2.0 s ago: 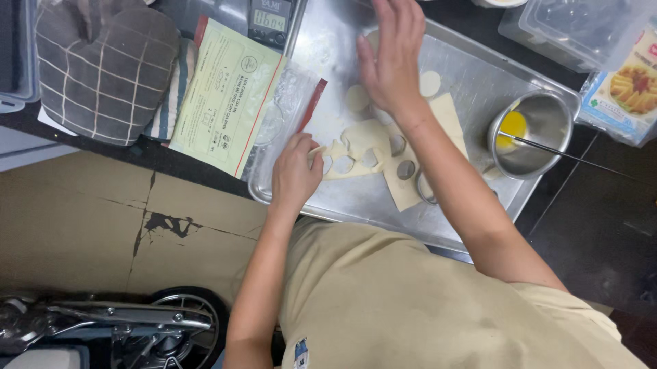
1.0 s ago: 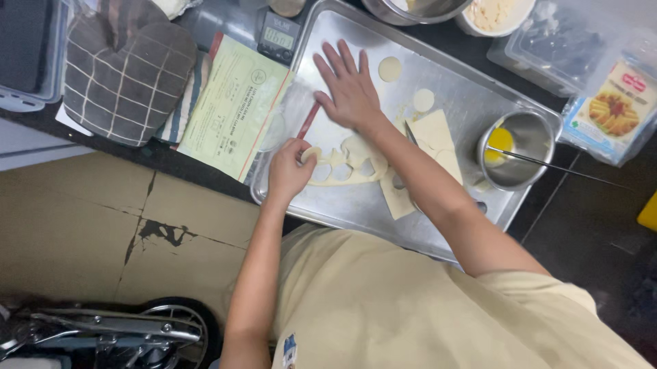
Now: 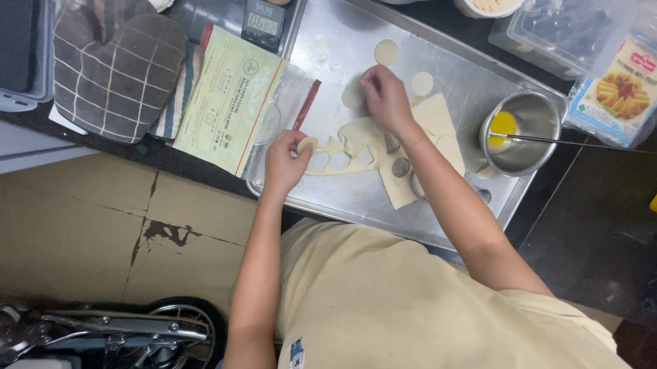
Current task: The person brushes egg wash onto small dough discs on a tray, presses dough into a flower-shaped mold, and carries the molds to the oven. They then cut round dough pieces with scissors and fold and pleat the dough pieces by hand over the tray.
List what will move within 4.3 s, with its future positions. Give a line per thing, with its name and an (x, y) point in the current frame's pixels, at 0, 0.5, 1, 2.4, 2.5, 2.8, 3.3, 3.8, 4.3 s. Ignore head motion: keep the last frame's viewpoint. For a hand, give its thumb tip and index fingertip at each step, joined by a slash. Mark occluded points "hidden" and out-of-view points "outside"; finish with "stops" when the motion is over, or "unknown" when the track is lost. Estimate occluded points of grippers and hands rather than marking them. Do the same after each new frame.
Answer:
stack of round dough discs: (306, 145) (302, 145) (312, 133) (397, 173) (399, 175) (400, 174) (402, 174) (408, 170) (403, 176)
small round dough disc: (353, 94) (350, 98) (390, 76) stops
left hand: (309, 146)/(306, 142) (305, 146)/(301, 142) (307, 133)/(312, 128) (394, 197)/(392, 182) (397, 199)/(395, 183) (398, 200)/(397, 184) (401, 200)/(398, 192) (402, 198)/(397, 182) (392, 191)/(391, 177)
right hand: (357, 79)/(357, 75) (344, 97)/(349, 85) (397, 83)/(408, 64) (413, 194)/(414, 184) (414, 195)/(416, 185) (414, 197)/(416, 186) (419, 200)/(420, 187) (413, 194)/(417, 182) (412, 190)/(418, 173)

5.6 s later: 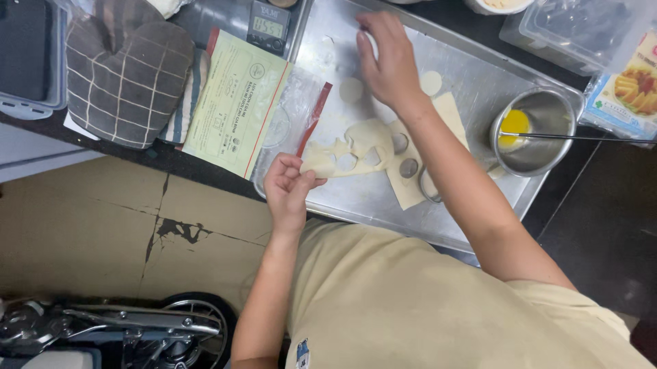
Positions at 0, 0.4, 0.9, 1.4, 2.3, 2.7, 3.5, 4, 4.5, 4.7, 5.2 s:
stack of round dough discs: (317, 163) (321, 156) (364, 147) (378, 148) (400, 173) (404, 178) (408, 165) (433, 114) (437, 124) (433, 126) (411, 152)
thin round dough disc: (351, 90) (375, 95) (403, 101) (367, 89) stops
thin round dough disc: hidden hidden hidden hidden hidden hidden hidden (354, 126) (330, 110) (335, 110) (356, 112)
left hand: (311, 171)/(304, 166) (305, 153)/(313, 148) (361, 148)/(365, 147) (365, 161)/(371, 153) (399, 198)/(398, 187) (401, 202)/(399, 192) (401, 182)/(399, 173) (345, 124)/(341, 124) (328, 92)/(321, 82) (362, 69)/(347, 31) (404, 153)/(406, 147)
right hand: (359, 39)/(362, 17) (360, 37)/(363, 11) (451, 16)/(435, 35) (385, 165)/(390, 156) (415, 197)/(415, 185) (420, 201)/(417, 189) (413, 185)/(416, 173) (452, 118)/(452, 114) (455, 119)/(463, 112) (448, 122)/(455, 116) (428, 154)/(436, 131)

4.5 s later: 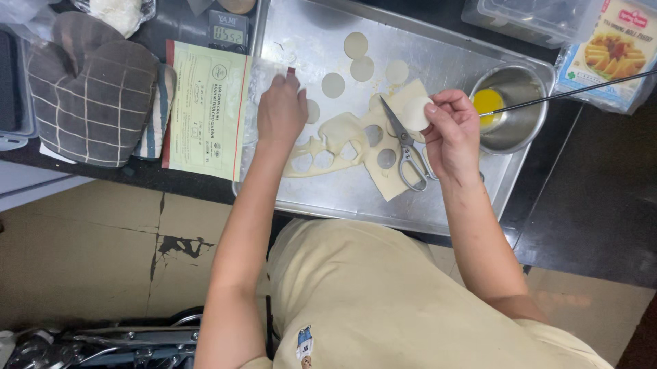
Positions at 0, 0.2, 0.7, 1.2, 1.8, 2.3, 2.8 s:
stack of round dough discs: (415, 113) (411, 116) (389, 143) (392, 156) (394, 153) (396, 161) (403, 186)
left hand: (307, 93)/(298, 84) (336, 67)/(316, 31) (382, 145)/(384, 139) (391, 176)/(389, 164) (392, 181)/(388, 169) (389, 190)/(387, 178) (391, 190)/(381, 152)
right hand: (431, 106)/(438, 98) (425, 110)/(431, 103) (405, 144)/(410, 120) (404, 164)/(410, 155) (406, 176)/(407, 167) (410, 185)/(415, 170) (423, 189)/(423, 182)

